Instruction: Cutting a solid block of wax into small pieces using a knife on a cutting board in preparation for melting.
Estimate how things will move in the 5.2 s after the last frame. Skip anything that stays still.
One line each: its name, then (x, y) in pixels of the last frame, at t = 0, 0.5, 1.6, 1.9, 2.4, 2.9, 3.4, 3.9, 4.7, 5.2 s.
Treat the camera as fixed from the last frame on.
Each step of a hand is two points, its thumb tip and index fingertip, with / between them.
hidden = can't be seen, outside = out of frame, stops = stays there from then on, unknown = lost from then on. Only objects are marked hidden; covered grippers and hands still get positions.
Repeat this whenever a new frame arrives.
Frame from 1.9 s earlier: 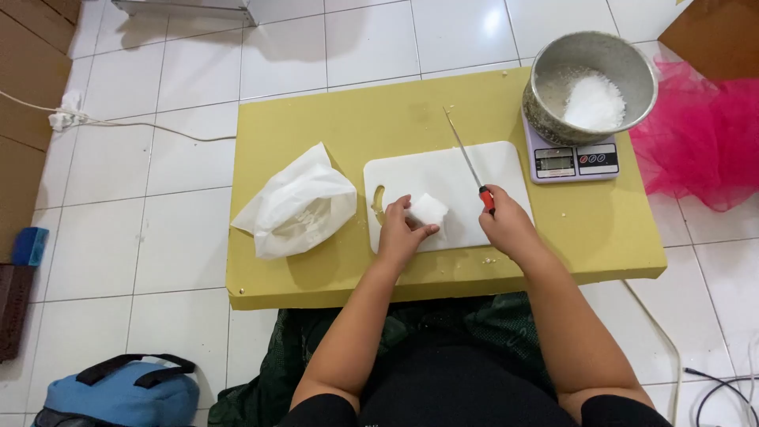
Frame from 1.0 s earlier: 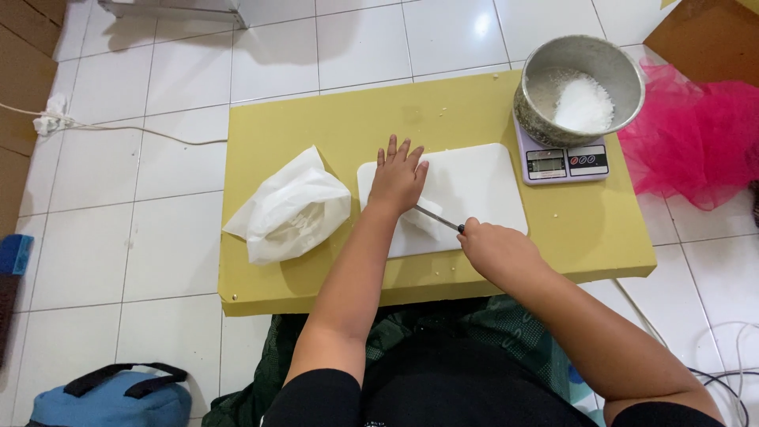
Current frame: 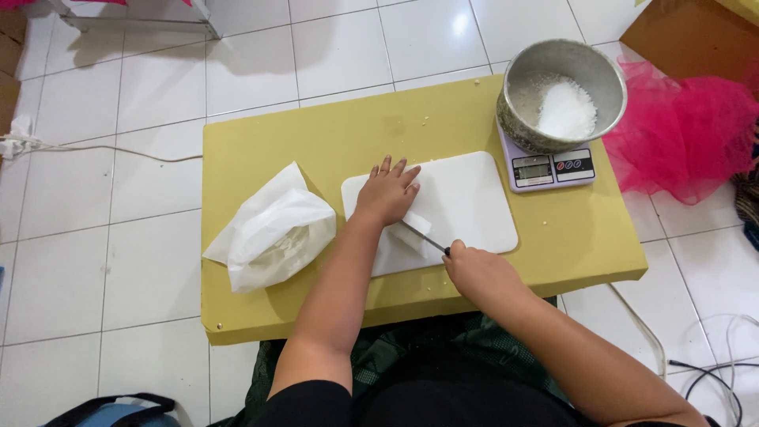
knife with red and black handle: (431, 241) (433, 242) (441, 224) (440, 226) (442, 225) (441, 225) (441, 226) (441, 225) (437, 227) (435, 226)
left hand: (416, 185)/(418, 171) (413, 184)/(415, 170) (392, 187)/(381, 174) (388, 186)/(380, 172) (390, 184)/(379, 171) (392, 184)/(380, 170) (395, 184)/(384, 168) (389, 184)/(379, 166) (386, 184)/(378, 166) (382, 185)/(375, 166)
right hand: (450, 262)/(462, 268) (452, 262)/(466, 266) (456, 212)/(473, 224) (453, 215)/(474, 227) (454, 214)/(474, 223) (454, 215)/(472, 224) (455, 216)/(474, 226) (454, 215)/(473, 223) (449, 218)/(467, 223) (446, 218)/(464, 222)

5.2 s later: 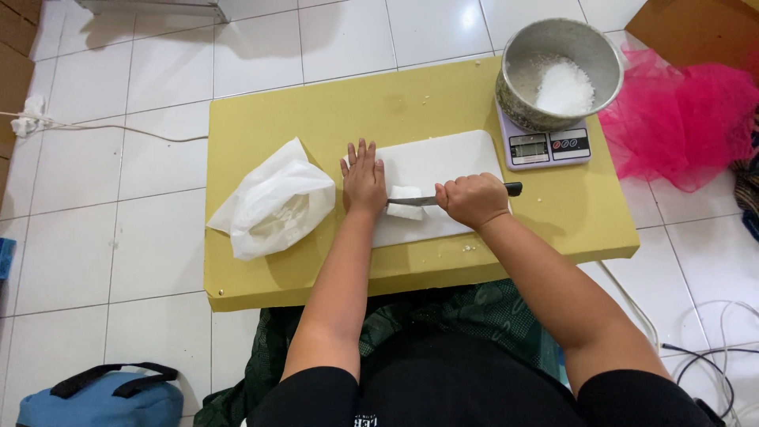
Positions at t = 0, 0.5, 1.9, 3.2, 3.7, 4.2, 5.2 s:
knife with red and black handle: (429, 199) (432, 205) (446, 181) (441, 178) (442, 176) (443, 183) (439, 207)
white wax block: (406, 203) (406, 203) (406, 203) (406, 203) (406, 203) (406, 222) (414, 221)
small cut slab of white wax: hidden (405, 192) (405, 192) (328, 210) (313, 213) (300, 216) (300, 216)
left hand: (380, 161)/(374, 143) (386, 163)/(377, 146) (391, 181)/(388, 164) (337, 215)/(316, 207) (329, 214)/(325, 212) (407, 236)/(400, 213) (423, 233)/(401, 206)
right hand: (440, 190)/(457, 196) (444, 213)/(455, 204) (458, 204)/(474, 212) (458, 201)/(462, 188) (459, 200)/(464, 188) (459, 206)/(464, 202) (461, 229)/(465, 224)

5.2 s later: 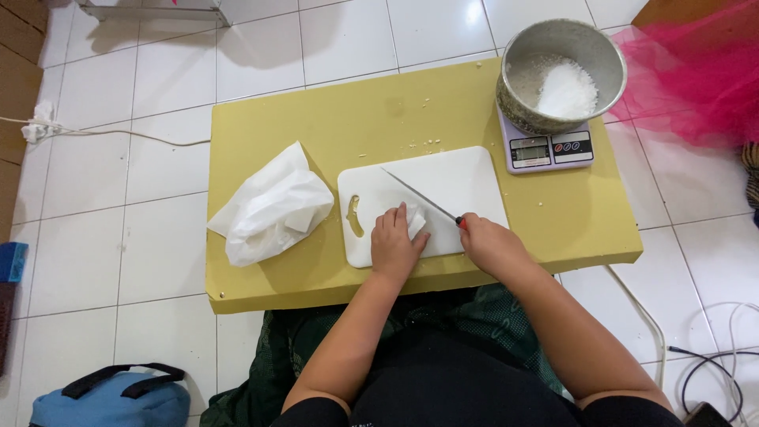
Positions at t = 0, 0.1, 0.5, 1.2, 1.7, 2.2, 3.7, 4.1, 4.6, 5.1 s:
knife with red and black handle: (440, 209) (443, 206) (440, 210) (438, 218) (447, 196) (447, 194) (439, 194) stops
white wax block: (415, 223) (413, 221) (415, 222) (410, 229) (416, 227) (430, 218) (423, 221) stops
left hand: (425, 234)/(403, 207) (418, 230)/(402, 207) (429, 234)/(407, 210) (429, 178)/(430, 161) (420, 245)/(411, 207) (439, 232)/(403, 203) (405, 169)/(402, 162) stops
right hand: (463, 232)/(467, 226) (466, 231)/(470, 224) (461, 231)/(469, 230) (453, 233)/(467, 241) (463, 212)/(481, 225) (466, 202)/(486, 210) (439, 177)/(467, 193) (442, 180)/(465, 196) stops

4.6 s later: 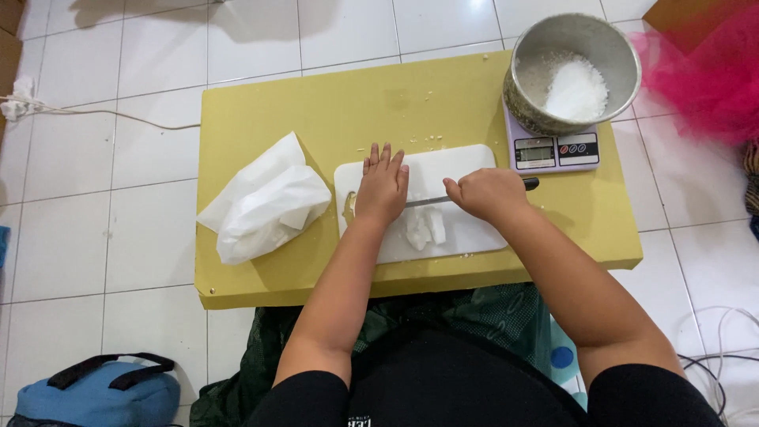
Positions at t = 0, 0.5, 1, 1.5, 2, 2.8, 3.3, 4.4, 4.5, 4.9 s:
knife with red and black handle: (444, 198) (443, 200) (444, 206) (447, 206) (441, 209) (439, 213) (443, 201) (451, 204) stops
left hand: (406, 168)/(402, 154) (406, 167)/(404, 153) (412, 172)/(409, 159) (410, 170)/(406, 153) (407, 179)/(407, 162) (406, 183)/(404, 163) (410, 222)/(405, 207) (408, 175)/(403, 161) stops
right hand: (447, 180)/(468, 198) (448, 184)/(468, 200) (450, 192)/(469, 207) (452, 187)/(471, 209) (446, 195)/(466, 211) (444, 197)/(463, 213) (454, 186)/(470, 207) stops

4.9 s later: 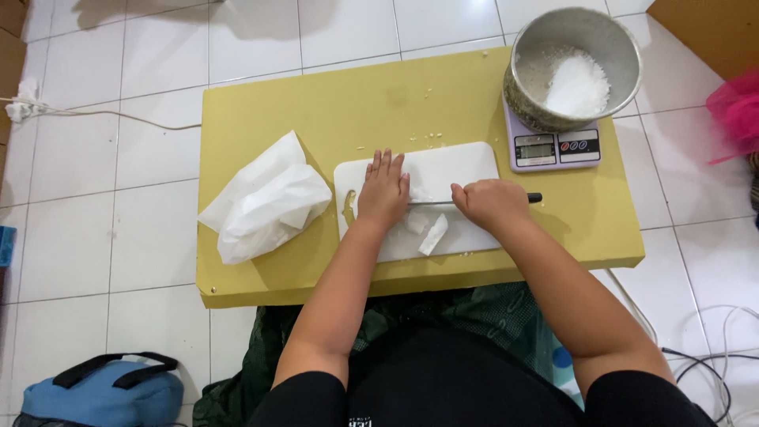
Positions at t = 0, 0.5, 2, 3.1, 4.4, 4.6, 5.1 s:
left hand: (405, 175)/(401, 158) (404, 179)/(398, 160) (403, 181)/(397, 162) (401, 183)/(397, 163) (400, 189)/(395, 169) (399, 185)/(394, 164) (399, 192)/(394, 171)

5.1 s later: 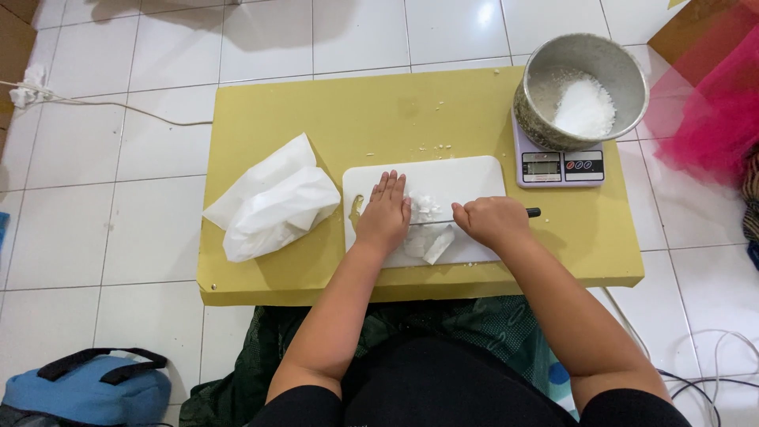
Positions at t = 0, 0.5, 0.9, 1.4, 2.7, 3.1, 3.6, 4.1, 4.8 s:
knife with red and black handle: (448, 221) (452, 222) (448, 207) (450, 215) (439, 210) (428, 207) (439, 205) (427, 208) (433, 211)
left hand: (407, 200)/(403, 179) (422, 241)/(418, 223) (418, 238)/(419, 229) (423, 229)/(421, 221) (422, 226)/(421, 216) (422, 224)/(420, 216) (420, 224)/(419, 219) (422, 223)/(421, 218) (422, 223)/(420, 226)
right hand: (456, 206)/(475, 222) (461, 205)/(478, 233) (470, 228)/(477, 221) (470, 224)/(481, 222) (444, 204)/(468, 218) (431, 201)/(455, 213) (443, 199)/(466, 212) (431, 204)/(456, 213) (438, 211)/(462, 215)

